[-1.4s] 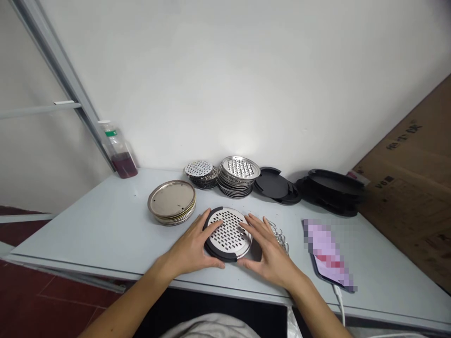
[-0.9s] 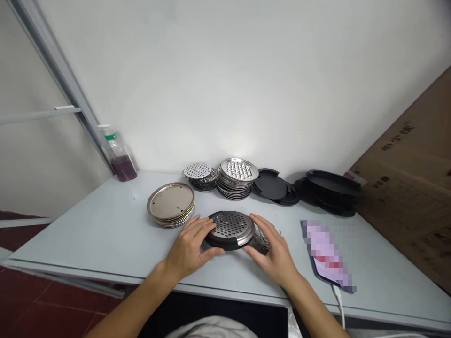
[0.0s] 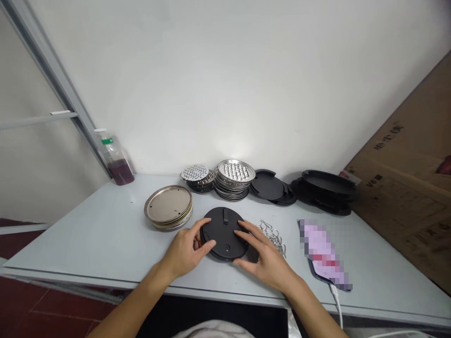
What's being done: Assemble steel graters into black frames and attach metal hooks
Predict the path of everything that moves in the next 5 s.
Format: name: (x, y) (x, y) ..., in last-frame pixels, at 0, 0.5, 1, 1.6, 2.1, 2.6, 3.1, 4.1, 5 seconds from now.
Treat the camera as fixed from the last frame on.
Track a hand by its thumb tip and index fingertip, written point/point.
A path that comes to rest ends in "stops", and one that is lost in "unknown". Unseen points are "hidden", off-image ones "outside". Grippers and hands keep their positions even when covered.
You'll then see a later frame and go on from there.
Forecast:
left hand: (212, 241)/(210, 218) (212, 239)/(212, 227) (216, 229)/(218, 229) (264, 229)/(260, 226) (259, 223)/(259, 225) (221, 207)/(224, 208) (225, 215)/(227, 215) (222, 214)/(227, 215) (225, 210)/(223, 218)
right hand: (237, 260)/(235, 232) (236, 264)/(233, 234) (265, 219)/(260, 216) (273, 222)/(266, 217) (272, 222)/(266, 215) (237, 204)/(235, 203) (229, 217)/(226, 215) (228, 216)/(221, 219) (230, 215)/(221, 215)

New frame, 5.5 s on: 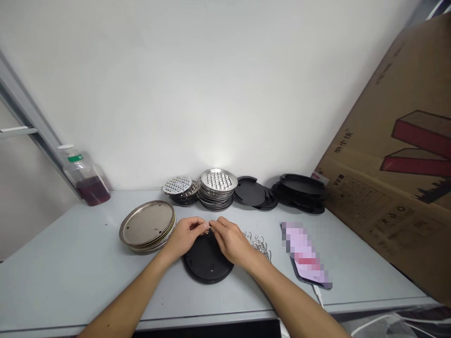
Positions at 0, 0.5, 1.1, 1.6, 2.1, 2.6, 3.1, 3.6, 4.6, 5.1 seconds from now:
round steel grater in black frame: (209, 255) (209, 255) (209, 255) (209, 255) (209, 255) (209, 255) (209, 255) (209, 255) (209, 255) (210, 269)
left hand: (209, 224)/(208, 232) (209, 223)/(208, 231) (208, 222)/(207, 228) (208, 222)/(209, 222) (205, 221)/(210, 220) (206, 228)/(214, 226) (204, 225)/(211, 227) (205, 217)/(208, 217) (204, 227)/(210, 225) (203, 235)/(207, 233)
right hand: (215, 230)/(209, 233) (214, 229)/(209, 234) (214, 227)/(208, 229) (216, 224)/(210, 225) (216, 223)/(211, 232) (214, 228)/(205, 234) (214, 226)/(211, 239) (212, 224)/(210, 227) (219, 229)/(209, 227) (216, 240)/(209, 235)

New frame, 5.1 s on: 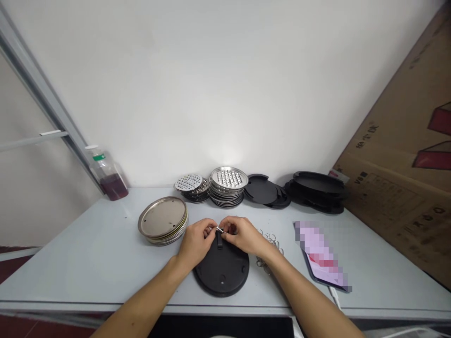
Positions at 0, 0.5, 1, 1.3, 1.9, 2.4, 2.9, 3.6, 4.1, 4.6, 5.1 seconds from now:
left hand: (214, 230)/(218, 228) (214, 229)/(218, 230) (212, 230)/(217, 230) (213, 230)/(218, 231) (219, 243)/(222, 228) (224, 248)/(225, 229) (224, 247)/(225, 230) (225, 254)/(225, 217) (227, 252)/(220, 230) stops
right hand: (227, 235)/(220, 231) (229, 229)/(219, 230) (226, 231)/(218, 231) (228, 233)/(217, 230) (229, 233)/(219, 233) (228, 234)/(219, 234) (229, 234)/(221, 237) (232, 232)/(223, 225) stops

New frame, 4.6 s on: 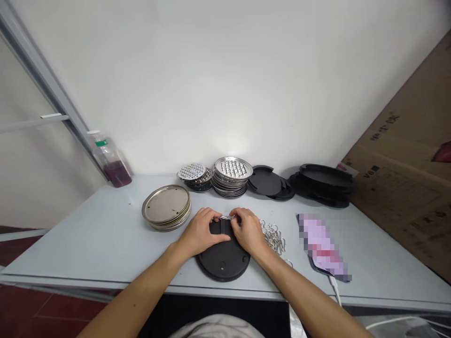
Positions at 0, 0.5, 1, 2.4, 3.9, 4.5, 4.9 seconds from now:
round steel grater in black frame: (223, 249) (223, 249) (222, 249) (225, 253) (220, 245) (225, 238) (232, 233)
small metal hook ring: (225, 217) (225, 217) (225, 217) (231, 209) hidden hidden hidden
left hand: (228, 238)/(222, 220) (228, 237)/(223, 221) (228, 237)/(223, 220) (231, 212)/(230, 218) (218, 206)/(221, 204) (225, 207)/(227, 198) (228, 271)/(222, 217)
right hand: (236, 219)/(230, 217) (236, 219)/(229, 219) (236, 219)/(230, 219) (237, 204)/(235, 203) (228, 222)/(225, 221) (234, 212)/(231, 209) (240, 208)/(237, 204)

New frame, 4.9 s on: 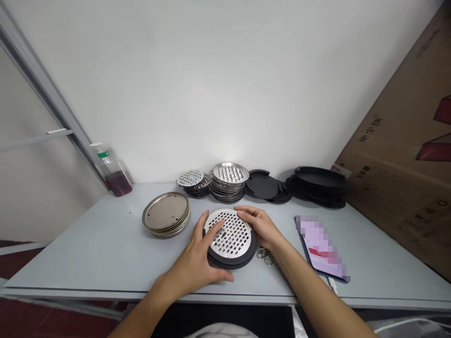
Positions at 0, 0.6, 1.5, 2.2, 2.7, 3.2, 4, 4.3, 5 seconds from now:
round steel grater in black frame: (230, 238) (224, 235) (222, 237) (133, 193) (148, 190) (150, 196) stops
round silver metal tray: (166, 211) (166, 211) (166, 211) (166, 211) (166, 211) (166, 211) (166, 204) (224, 248) (223, 251)
left hand: (227, 276)/(220, 222) (218, 260)/(211, 229) (216, 264)/(205, 251) (134, 215)/(115, 208) (149, 199)/(138, 195) (142, 201)/(135, 198) (147, 196)/(148, 192) (202, 227)/(207, 224) (204, 230)/(210, 227)
right hand: (237, 213)/(234, 209) (238, 212)/(235, 207) (238, 210)/(232, 209) (225, 269)/(224, 237) (225, 269)/(224, 237) unknown

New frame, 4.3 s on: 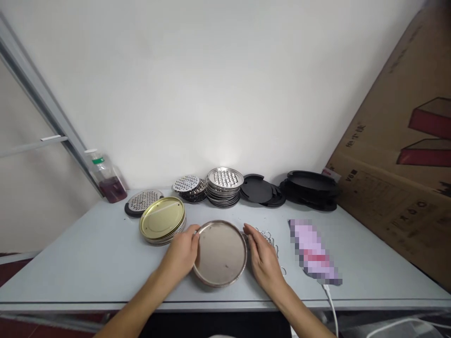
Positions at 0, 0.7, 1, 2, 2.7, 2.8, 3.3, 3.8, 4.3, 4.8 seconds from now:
perforated steel grater disc: (186, 183) (186, 183) (186, 183) (186, 183) (186, 183) (186, 183) (186, 183) (188, 182) (216, 231) (219, 255)
left hand: (198, 232)/(203, 229) (200, 235)/(206, 232) (200, 236)/(207, 231) (225, 272)/(224, 237) unknown
right hand: (250, 237)/(244, 225) (241, 246)/(232, 236) (240, 246)/(231, 236) (234, 247)/(232, 235) (227, 284)/(226, 243) (227, 286)/(226, 243) (227, 291)/(227, 244) (227, 293)/(228, 244) (229, 286)/(240, 227) (228, 291)/(230, 233)

